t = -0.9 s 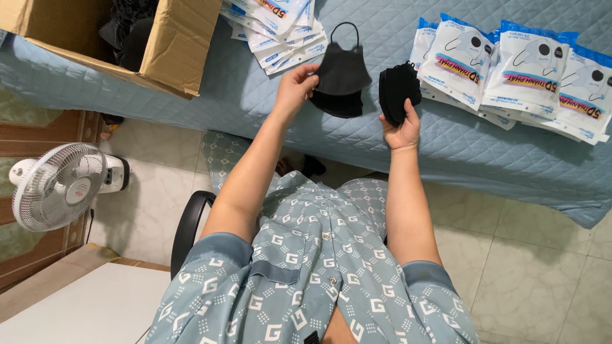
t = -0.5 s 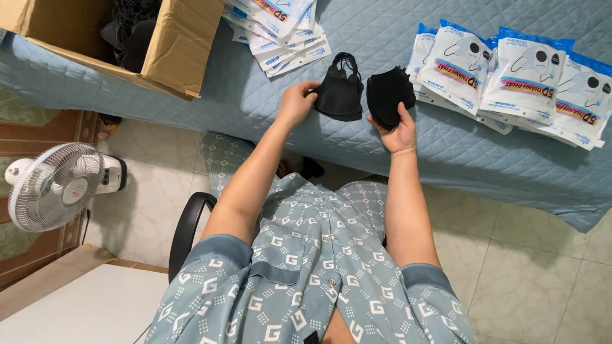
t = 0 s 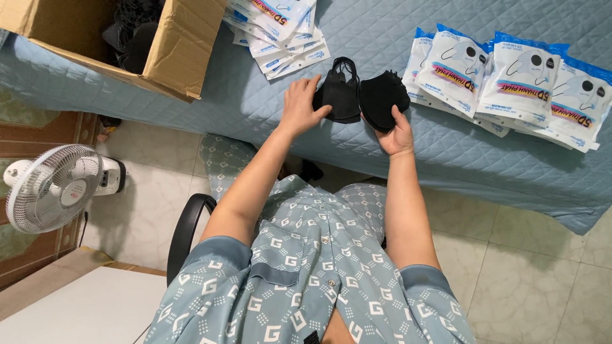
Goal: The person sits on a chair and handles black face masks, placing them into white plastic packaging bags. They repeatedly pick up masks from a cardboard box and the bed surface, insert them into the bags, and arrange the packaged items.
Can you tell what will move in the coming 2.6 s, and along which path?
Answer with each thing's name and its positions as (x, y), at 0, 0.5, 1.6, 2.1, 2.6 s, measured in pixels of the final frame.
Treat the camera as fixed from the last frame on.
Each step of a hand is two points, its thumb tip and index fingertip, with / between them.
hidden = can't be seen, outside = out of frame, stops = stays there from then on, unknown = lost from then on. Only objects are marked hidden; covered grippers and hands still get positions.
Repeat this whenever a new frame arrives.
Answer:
left hand: (329, 107)/(320, 75) (331, 127)/(328, 77) (333, 126)/(327, 77) (332, 125)/(326, 78) (346, 116)/(341, 71)

